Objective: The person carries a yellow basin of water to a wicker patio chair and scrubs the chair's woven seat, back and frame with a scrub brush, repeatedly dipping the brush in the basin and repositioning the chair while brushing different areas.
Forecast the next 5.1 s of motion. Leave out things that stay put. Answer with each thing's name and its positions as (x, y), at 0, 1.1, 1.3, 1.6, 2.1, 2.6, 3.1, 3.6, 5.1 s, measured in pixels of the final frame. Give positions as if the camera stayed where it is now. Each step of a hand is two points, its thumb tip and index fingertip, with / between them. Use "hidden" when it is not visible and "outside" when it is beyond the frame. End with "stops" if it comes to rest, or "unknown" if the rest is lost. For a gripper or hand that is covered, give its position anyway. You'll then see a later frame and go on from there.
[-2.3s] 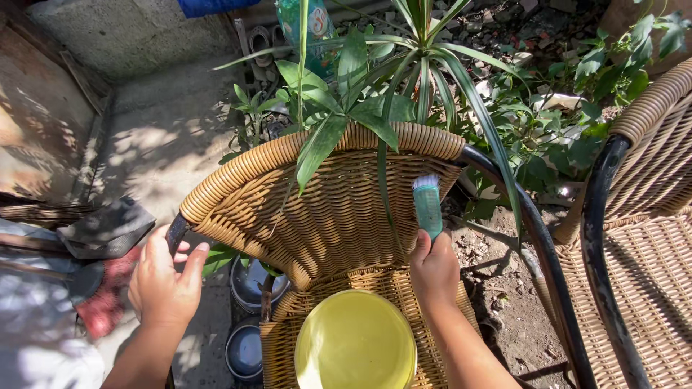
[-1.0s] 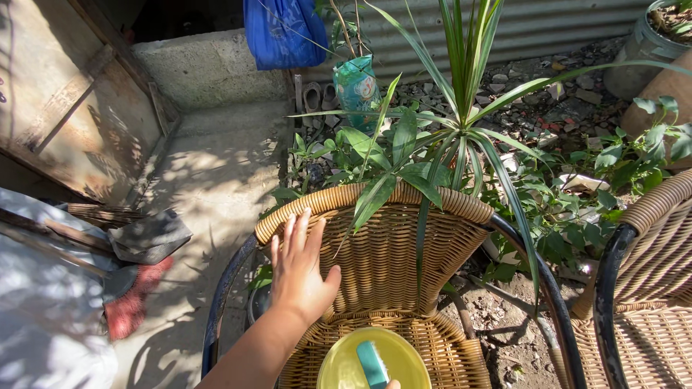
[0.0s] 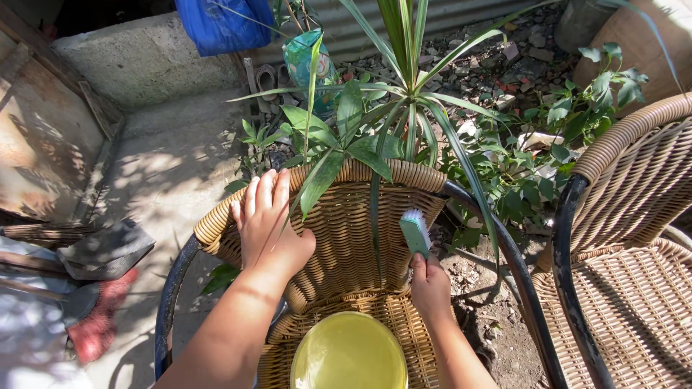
teal scrub brush: (416, 238) (410, 232) (358, 229) (410, 227) (354, 226) (321, 252) (345, 251) (352, 348) (308, 288)
yellow plastic basin: (349, 360) (349, 360) (349, 360) (349, 360) (349, 360) (349, 360) (349, 360) (349, 360) (364, 376)
left hand: (305, 233)/(283, 172) (307, 231)/(283, 170) (306, 234)/(283, 171) (304, 235)/(285, 172) (294, 236)/(285, 171) (292, 236)/(284, 172) (295, 232)/(285, 169) (301, 326)/(285, 279) outside/(303, 351)
right hand: (418, 250)/(412, 259) (407, 248)/(406, 256) (367, 245)/(368, 252) (402, 242)/(404, 251) (361, 244)/(365, 251) (326, 267)/(332, 267) (351, 265)/(362, 265) (361, 354)/(377, 346) (322, 287)/(330, 283)

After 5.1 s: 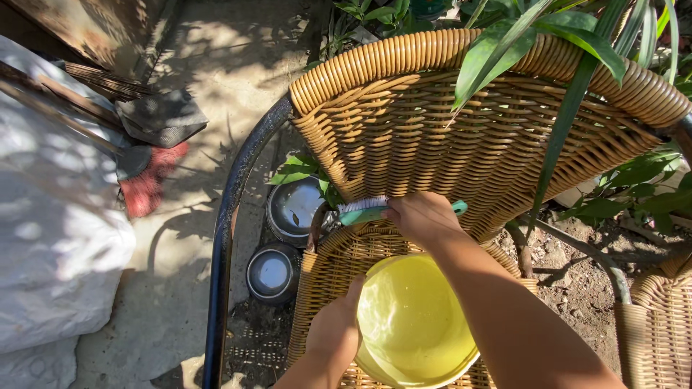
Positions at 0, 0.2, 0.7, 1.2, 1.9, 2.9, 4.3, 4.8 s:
teal scrub brush: (376, 212) (447, 222) (374, 219) (391, 225) (369, 232) (377, 215) (452, 240) (394, 232)
yellow plastic basin: (416, 321) (418, 318) (400, 327) (412, 331) (419, 339) (423, 333) (432, 337) (426, 336)
left hand: (350, 318)/(355, 275) (348, 318)/(355, 277) (333, 320)/(342, 280) (345, 315)/(356, 278) (385, 293)/(394, 264) (371, 301)/(383, 266) (373, 303)/(379, 274) (374, 297)/(379, 271)
right hand: (394, 216)/(402, 214) (454, 227)/(459, 224) (392, 223)/(398, 218) (405, 230)/(413, 228) (373, 230)/(385, 234) (390, 222)/(402, 223) (455, 243)/(469, 249) (401, 235)/(414, 235)

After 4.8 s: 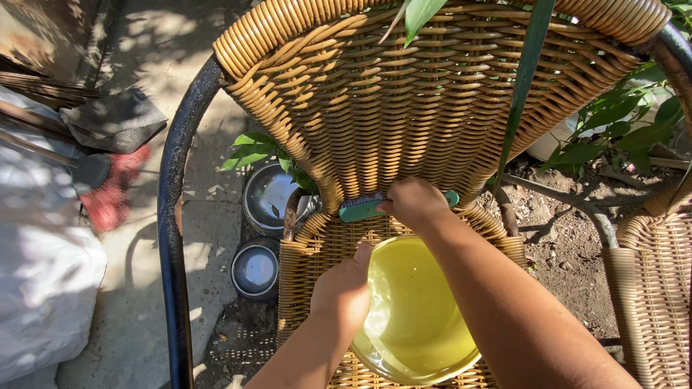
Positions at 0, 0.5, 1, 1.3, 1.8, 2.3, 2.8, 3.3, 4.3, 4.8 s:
teal scrub brush: (373, 207) (477, 208) (396, 298) (404, 268) (468, 262) (472, 221) (485, 204) (422, 191) (469, 208) (392, 191)
yellow plastic basin: (416, 309) (421, 310) (417, 307) (422, 306) (427, 312) (427, 309) (432, 312) (412, 316) (416, 367) (416, 367)
left hand: (358, 277)/(361, 249) (359, 283)/(360, 247) (354, 281)/(358, 252) (366, 271)/(374, 236) (430, 228)/(433, 228) (398, 250)/(424, 230) (404, 246)/(425, 229) (375, 252)/(387, 243) (393, 247)/(389, 231) (354, 178)/(355, 118)
right hand: (380, 210)/(394, 207) (486, 223)/(506, 238) (420, 308)/(417, 306) (422, 268)/(423, 277) (489, 283)/(489, 271) (488, 225)/(486, 222) (502, 211)/(500, 209) (448, 199)/(442, 190) (481, 216)/(488, 210) (415, 200)/(422, 196)

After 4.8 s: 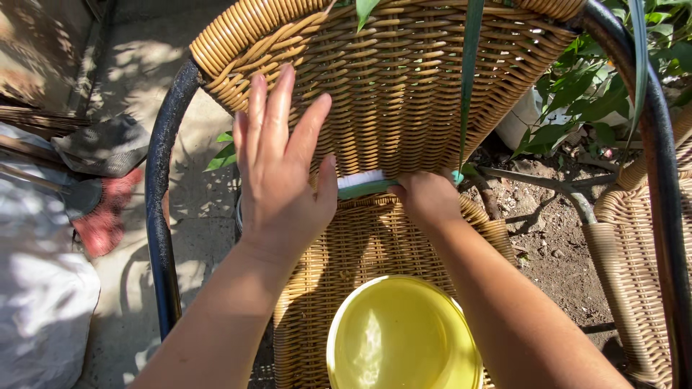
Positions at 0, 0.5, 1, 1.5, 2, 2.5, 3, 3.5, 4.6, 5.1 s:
teal scrub brush: (374, 185) (354, 195) (388, 188) (440, 194) (362, 185) (382, 194) (425, 303) (391, 317) (467, 211) (467, 202)
yellow plastic basin: (403, 345) (403, 345) (403, 345) (403, 345) (403, 345) (403, 345) (403, 345) (411, 344) (412, 318) (415, 312)
left hand: (326, 160)/(320, 100) (344, 127)/(307, 20) (292, 113)/(228, 2) (287, 115)/(230, 6) (287, 113)/(228, 1) (286, 117)/outside (371, 264)/(349, 222) (376, 289)/(377, 266) (402, 255)/(393, 258) (398, 250)/(389, 251)
right hand: (396, 191)/(403, 188) (372, 198)/(383, 197) (404, 191)/(414, 190) (447, 200)/(456, 202) (374, 182)/(389, 178) (399, 203)/(410, 206) (448, 316)/(462, 309) (402, 315)/(408, 327) (476, 235)/(488, 216) (477, 216)/(476, 210)

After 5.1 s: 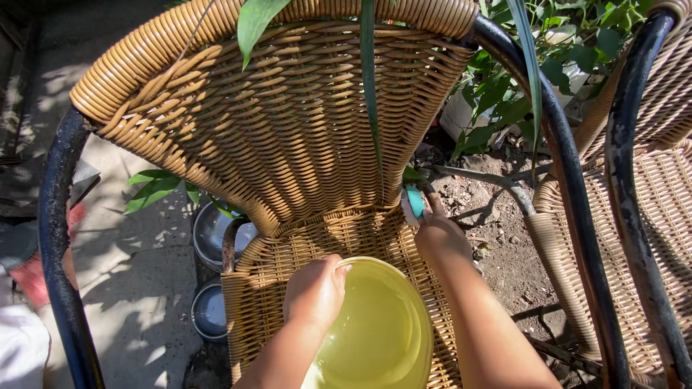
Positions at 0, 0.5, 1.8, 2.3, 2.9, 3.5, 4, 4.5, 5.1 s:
teal scrub brush: (414, 205) (440, 219) (456, 228) (392, 251) (401, 238) (428, 236) (396, 241) (410, 314) (390, 298)
yellow plastic basin: (363, 328) (368, 327) (365, 328) (364, 337) (371, 357) (376, 371) (377, 368) (399, 312) (407, 291)
left hand: (347, 265)/(339, 266) (346, 265)/(339, 268) (346, 264)/(338, 263) (347, 267)/(339, 265) (331, 299)/(326, 300) (325, 321)/(319, 316) (318, 331)/(310, 336) (338, 310)/(338, 324) (305, 299)/(299, 291)
right hand: (424, 218)/(424, 211) (454, 236)/(451, 225) (462, 250)/(466, 234) (411, 258)/(403, 266) (417, 258)/(405, 241) (431, 256)/(429, 237) (413, 258)/(410, 234) (440, 324)/(427, 301) (426, 326)/(417, 295)

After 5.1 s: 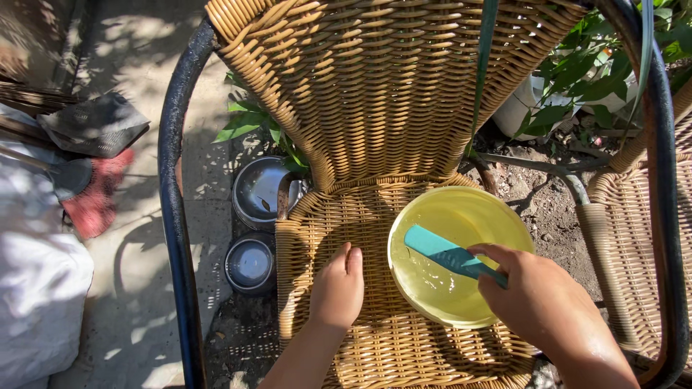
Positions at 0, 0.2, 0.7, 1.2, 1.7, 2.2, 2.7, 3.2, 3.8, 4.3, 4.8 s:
teal scrub brush: (449, 255) (344, 251) (290, 209) (318, 209) (311, 237) (300, 266) (304, 292) (316, 263) (336, 232) (285, 233) (324, 219)
left hand: (358, 250)/(348, 245) (332, 336)/(307, 306) (320, 349)/(313, 325) (310, 299)/(300, 261) (259, 279)/(253, 248) (246, 281)/(243, 268) (247, 288)/(245, 272) (248, 288)/(245, 281) stops
right hand: (486, 282)/(474, 256) (368, 279)/(361, 240) (307, 231)/(306, 211) (327, 234)/(326, 211) (321, 266)/(325, 241) (316, 289)/(322, 263) (303, 324)/(313, 298) (320, 289)/(331, 266) (343, 256)/(348, 234) (312, 256)/(313, 236) (327, 243)/(335, 219)

